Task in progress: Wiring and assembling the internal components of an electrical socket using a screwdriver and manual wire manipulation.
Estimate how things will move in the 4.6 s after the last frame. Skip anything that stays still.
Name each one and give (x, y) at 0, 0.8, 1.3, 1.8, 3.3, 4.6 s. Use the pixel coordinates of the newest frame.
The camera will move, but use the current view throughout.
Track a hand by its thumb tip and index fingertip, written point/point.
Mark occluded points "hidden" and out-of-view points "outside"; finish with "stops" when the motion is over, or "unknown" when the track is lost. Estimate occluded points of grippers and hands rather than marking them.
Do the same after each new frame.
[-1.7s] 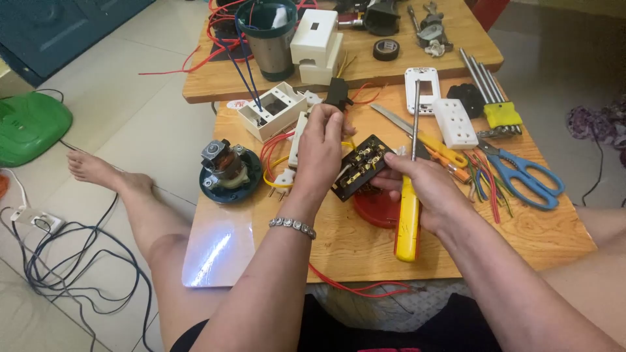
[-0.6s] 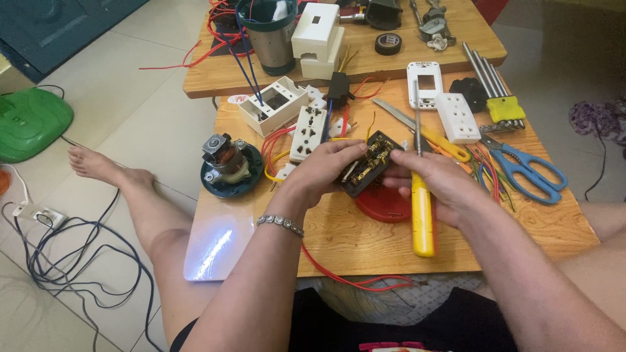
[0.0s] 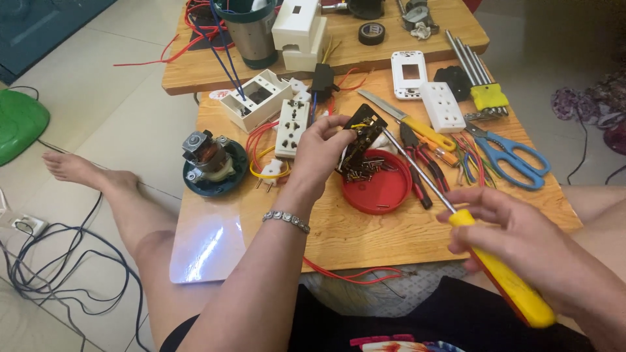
black socket module with brass contacts: (360, 137) (358, 124) (358, 123) (359, 123) (349, 122) (343, 119)
yellow and red screwdriver: (469, 230) (455, 232) (451, 227) (447, 229) (441, 222) (438, 212)
left hand: (350, 135)/(351, 122) (346, 130)/(348, 120) (348, 130)/(348, 122) (349, 133)/(350, 124) (339, 131)/(340, 122) (330, 127)/(336, 114)
right hand: (461, 239)/(449, 208) (446, 244)/(435, 212) (441, 238)/(429, 211) (438, 236)/(435, 215) (434, 234)/(441, 219) (462, 204)/(439, 244)

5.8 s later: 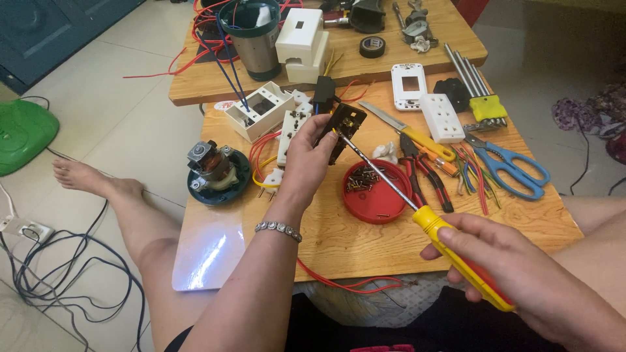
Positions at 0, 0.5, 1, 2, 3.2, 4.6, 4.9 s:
yellow and red screwdriver: (428, 221) (426, 221) (421, 216) (434, 216) (441, 212) (448, 210) (447, 212)
right hand: (444, 232)/(427, 234) (443, 232)/(427, 233) (447, 216)/(416, 231) (462, 211)/(434, 222) (473, 208)/(414, 213) (456, 219)/(453, 252) (431, 227)/(454, 212)

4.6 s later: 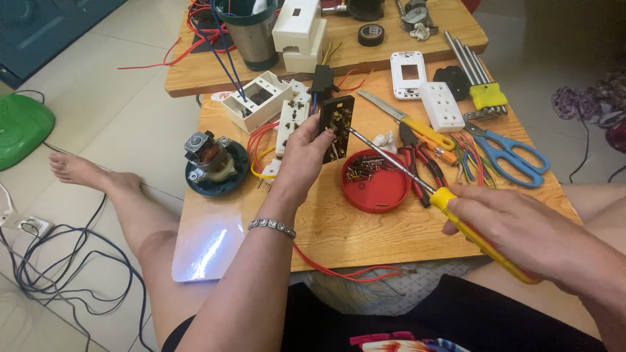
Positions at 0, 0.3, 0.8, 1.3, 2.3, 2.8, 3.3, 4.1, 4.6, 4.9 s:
black socket module with brass contacts: (336, 127) (337, 125) (333, 124) (336, 124) (340, 129) (357, 128) (364, 132) (361, 149) (359, 145) (341, 130)
yellow and red screwdriver: (445, 200) (444, 202) (436, 198) (434, 196) (429, 188) (440, 226) stops
left hand: (328, 134)/(335, 113) (328, 132)/(335, 111) (325, 130)/(332, 111) (330, 130)/(336, 112) (326, 116)/(325, 104) (347, 134)/(340, 103) (358, 145)/(357, 108) (355, 150)/(357, 125) (342, 143)/(348, 120) (332, 123)/(325, 114)
right hand: (454, 209)/(450, 242) (428, 217)/(452, 202) (431, 194)/(428, 220) (425, 196)/(411, 204) (409, 164)/(426, 146) (375, 134)/(375, 127) (376, 137)/(378, 137) (378, 151)/(378, 151) (378, 142)/(376, 140) (401, 143)/(401, 136)

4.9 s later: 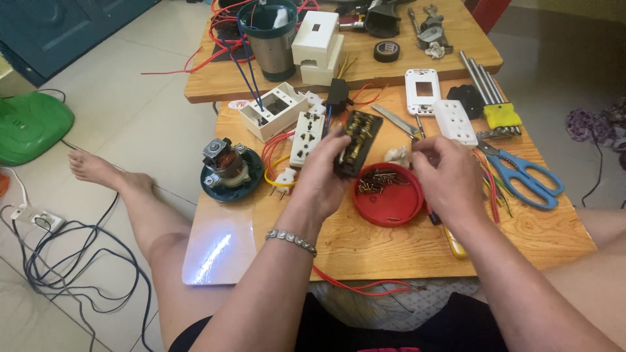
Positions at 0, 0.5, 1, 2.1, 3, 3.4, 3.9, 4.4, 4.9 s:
black socket module with brass contacts: (357, 143) (345, 138) (338, 135) (352, 146) (351, 144) (356, 139) (354, 136) stops
yellow and red screwdriver: (454, 240) (446, 201) (449, 196) (432, 247) (436, 244) (445, 243) (437, 243) (435, 235) (438, 229)
left hand: (350, 136)/(341, 126) (339, 148)/(327, 130) (334, 139)/(322, 128) (348, 156)/(340, 145) (347, 155)/(341, 139) (353, 149)/(349, 135) (350, 148)/(344, 133) stops
right hand: (416, 158)/(416, 151) (438, 198)/(450, 185) (451, 187)/(454, 184) (424, 244)/(410, 231) (436, 235)/(414, 215) (437, 224)/(423, 238) (423, 212)/(397, 229) (410, 217)/(413, 218) (416, 203)/(412, 206)

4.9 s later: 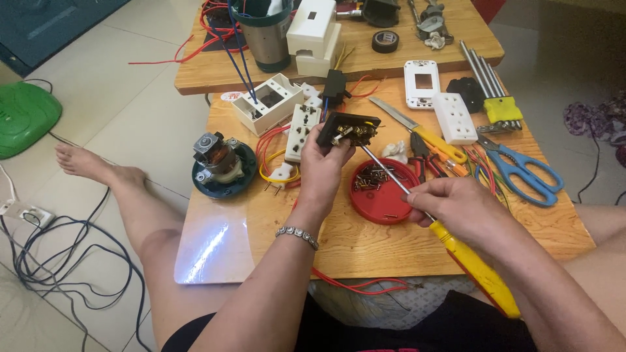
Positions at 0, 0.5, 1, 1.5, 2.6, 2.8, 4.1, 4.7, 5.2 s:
black socket module with brass contacts: (349, 130) (344, 127) (345, 122) (356, 123) (359, 130) (359, 131) (355, 134) (359, 140) (353, 133)
yellow and red screwdriver: (441, 232) (451, 225) (432, 151) (469, 178) stops
left hand: (346, 142)/(340, 124) (345, 137)/(339, 130) (337, 121)/(337, 125) (352, 127)/(351, 125) (358, 131)/(359, 135) (359, 133)/(360, 137) (356, 138)/(356, 144) (353, 135)/(349, 136) (347, 131)/(345, 131)
right hand: (416, 201)/(411, 203) (422, 197)/(420, 194) (434, 158)/(431, 153) (424, 144)/(422, 140) (383, 146)/(381, 139) (381, 148)/(378, 142) (369, 145)/(378, 142) (385, 124)/(387, 124) (372, 142)/(373, 137)

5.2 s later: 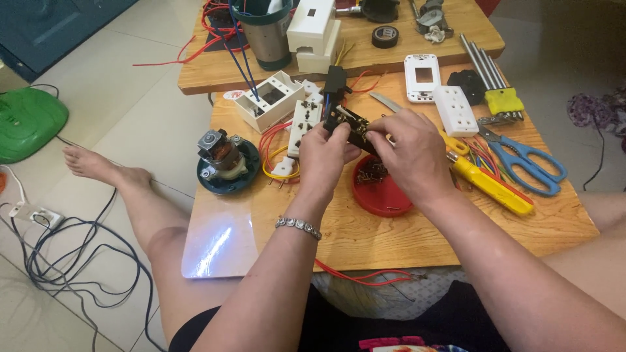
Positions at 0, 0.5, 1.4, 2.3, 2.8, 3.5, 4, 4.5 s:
black socket module with brass contacts: (351, 128) (346, 119) (349, 114) (353, 115) (347, 114) (342, 111) (332, 120) (334, 116)
yellow and red screwdriver: (467, 169) (467, 169) (467, 169) (467, 169) (467, 169) (460, 157) (471, 167) (442, 213)
left hand: (345, 126)/(344, 126) (330, 119)/(329, 121) (346, 122)/(334, 117) (351, 121)/(337, 116) (345, 120)/(330, 115) (348, 130)/(336, 124) (334, 133)/(325, 124) (332, 128)/(325, 116)
right hand: (370, 136)/(371, 132) (373, 138)/(375, 140) (371, 138)/(375, 140) (370, 139)/(370, 148) (367, 142)/(386, 137) (399, 154)/(391, 159) (464, 188)/(456, 184) (451, 227)/(449, 216)

